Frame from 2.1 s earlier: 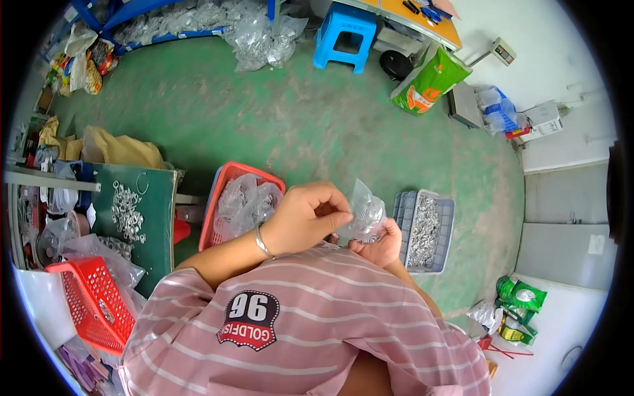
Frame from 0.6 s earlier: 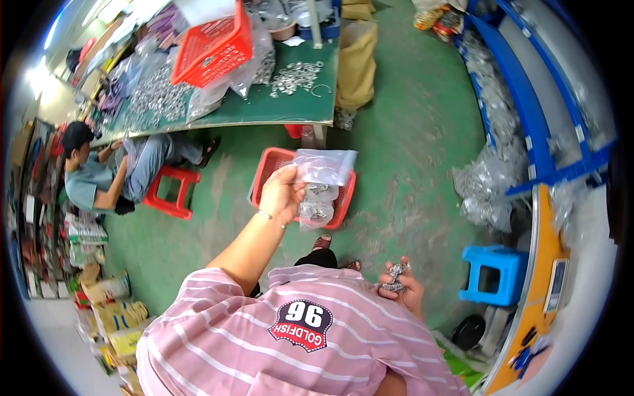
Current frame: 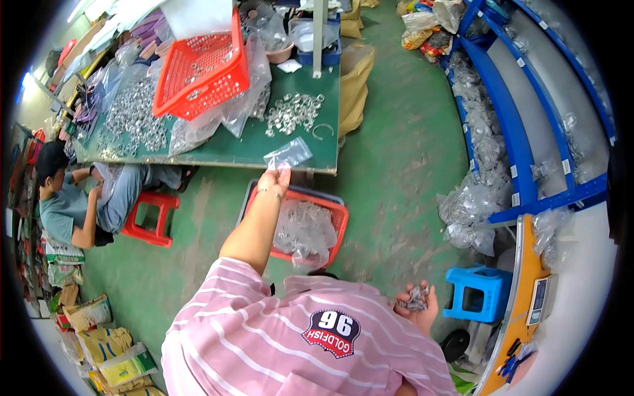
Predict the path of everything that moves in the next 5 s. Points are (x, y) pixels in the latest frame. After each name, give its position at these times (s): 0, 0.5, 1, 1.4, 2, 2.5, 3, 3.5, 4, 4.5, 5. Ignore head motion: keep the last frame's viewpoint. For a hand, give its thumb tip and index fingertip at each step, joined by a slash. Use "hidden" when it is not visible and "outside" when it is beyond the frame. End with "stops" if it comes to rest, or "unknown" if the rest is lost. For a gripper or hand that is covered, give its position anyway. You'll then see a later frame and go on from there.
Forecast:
handful of small metal parts: (415, 298) (434, 258) (481, 212) (472, 131) (449, 59) (432, 27) (402, 12) outside outside outside outside
left hand: (273, 169)/(278, 165) (278, 160)/(279, 160) (305, 163)/(305, 163) (455, 116)/(461, 116) (437, 49)/(443, 49) (426, 26)/(432, 27) (397, 11)/(401, 10) outside outside outside outside
right hand: (433, 288)/(423, 284) (447, 244)/(437, 242) (490, 198)/(481, 197) (484, 121)/(474, 117) (463, 56)/(458, 53) (435, 23)/(432, 17) (406, 10)/(404, 7) outside outside outside outside

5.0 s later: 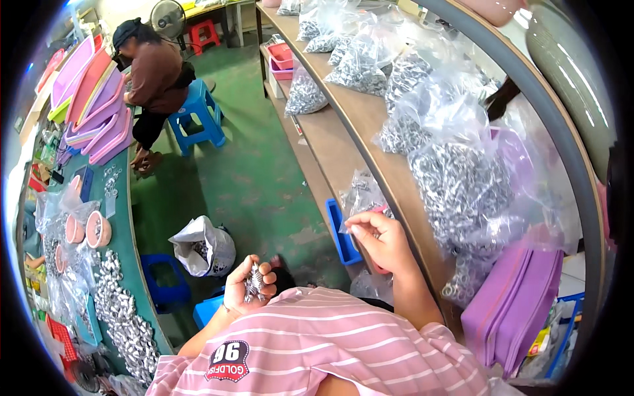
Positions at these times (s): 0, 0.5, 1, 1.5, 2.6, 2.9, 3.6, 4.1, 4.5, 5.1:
handful of small metal parts: (255, 283) (229, 162) (239, 140) (254, 134) (253, 132) (254, 133) (253, 132) (302, 63) (384, 62) hidden
large clear bag of metal parts: (406, 127) (406, 127) (346, 61) (365, 82) (364, 78) (364, 78) (364, 78) (358, 74) (368, 79) (352, 61)
left hand: (245, 259)/(252, 259) (234, 146)/(237, 148) (247, 128)/(248, 130) (262, 123)/(262, 125) (263, 121)/(263, 125) (264, 122)/(263, 127) (263, 119)/(262, 125) (315, 50)/(321, 57) (390, 46)/(394, 54) (272, 48)/(279, 49)
right hand: (354, 228)/(351, 222) (381, 51)/(392, 39) (383, 39)/(390, 40) (390, 85)/(394, 90) (410, 62)/(411, 62) (408, 67)/(407, 66) (410, 66)/(412, 62) (375, 59)/(383, 66) (393, 52)/(393, 62) (375, 65)/(391, 60)

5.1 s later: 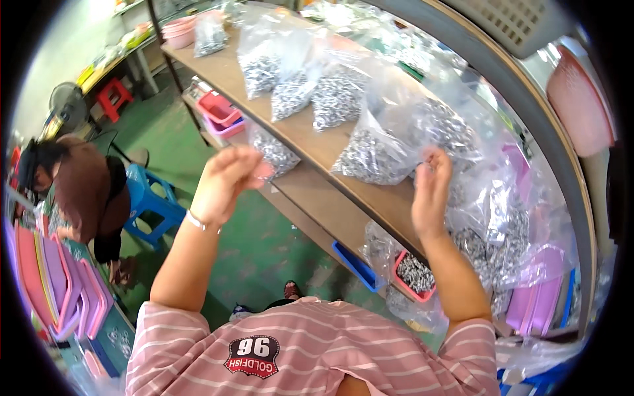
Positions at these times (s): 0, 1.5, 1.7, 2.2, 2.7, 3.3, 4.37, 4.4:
left hand: (246, 163)/(254, 158) outside outside outside outside stops
right hand: (417, 162)/(429, 144) (266, 354)/(255, 352) (271, 376)/(261, 375) outside outside outside outside outside

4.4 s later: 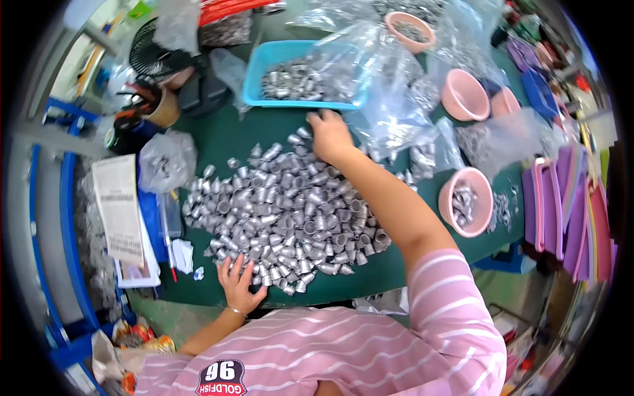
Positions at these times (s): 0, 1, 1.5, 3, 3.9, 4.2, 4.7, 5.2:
silver bell cap: hidden hidden hidden (253, 298) (270, 292) (266, 292) (260, 293) (260, 297)
left hand: (264, 285)/(251, 264) (290, 138)/(294, 158) (279, 213)/(283, 205) (249, 300)/(250, 291) (264, 300)/(268, 284) (262, 298)/(265, 282) (261, 300)/(257, 286) (259, 301)/(252, 286)
right hand: (315, 139)/(308, 127) (279, 177)/(277, 168) (324, 263)/(334, 250) (260, 304)/(259, 294) (276, 299)/(276, 289) (272, 299)/(274, 289) (269, 298)/(267, 289) (266, 300)/(267, 296)

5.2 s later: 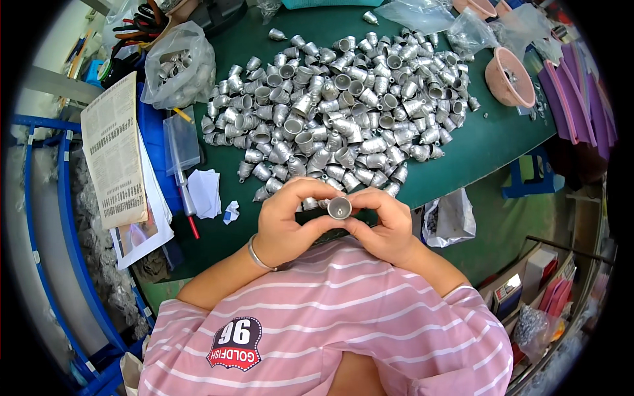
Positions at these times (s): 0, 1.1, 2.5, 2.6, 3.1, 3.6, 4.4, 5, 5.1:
silver bell cap: (340, 208) (316, 196) (292, 196) (292, 196) (297, 214) (294, 198) (264, 194) (251, 163) (255, 165)
silver bell cap: hidden hidden (328, 183) (329, 186) (328, 189) (327, 188) (305, 179) hidden hidden
left hand: (336, 218)/(327, 188) (306, 191)/(312, 174) (315, 193)/(316, 173) (312, 190)/(317, 176) (300, 179)/(321, 183) (315, 196)/(316, 176) (292, 193)/(275, 170) (261, 157)/(258, 146) (265, 160)/(262, 148)
right hand: (346, 214)/(352, 202) (351, 162)/(349, 151) (334, 188)/(331, 170) (335, 189)/(332, 173) (334, 192)/(331, 177) (332, 193)/(330, 176) (302, 188)/(298, 164) (243, 33)/(241, 31) (270, 47)/(273, 44)

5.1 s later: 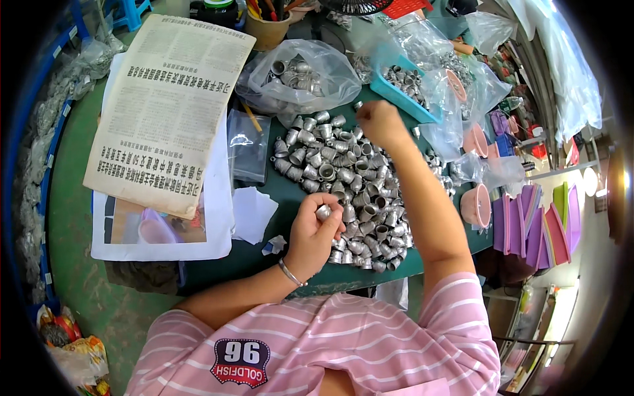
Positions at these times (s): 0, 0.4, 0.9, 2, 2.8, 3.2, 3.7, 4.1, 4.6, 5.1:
silver bell cap: (323, 212) (317, 209) (335, 232) (344, 253) (342, 260) (338, 252) (327, 245) (333, 243) (362, 245) (435, 300)
silver bell cap: hidden hidden (384, 244) (391, 265) (382, 263) (377, 245) (372, 224) (371, 241) hidden hidden
silver bell cap: hidden (344, 114) (361, 230) (367, 256) (364, 262) (353, 256) (363, 215) (378, 235) (419, 271) (444, 294)
left hand: (339, 213)/(336, 201) (333, 210)/(329, 200) (349, 238)/(351, 218) (360, 265)/(362, 243) (360, 271)/(364, 251) (355, 265)/(357, 246) (321, 225)/(333, 229) (329, 223)/(341, 227) (358, 230)/(361, 222) (387, 260)/(384, 245)
right hand: (358, 117)/(359, 114) (341, 121)/(349, 118) (365, 241)/(371, 222) (372, 264)/(376, 248) (368, 263)/(377, 253) (363, 266)/(370, 257) (362, 226)/(375, 215) (380, 242)/(374, 226) (355, 251)/(364, 229) (431, 301)/(448, 288)

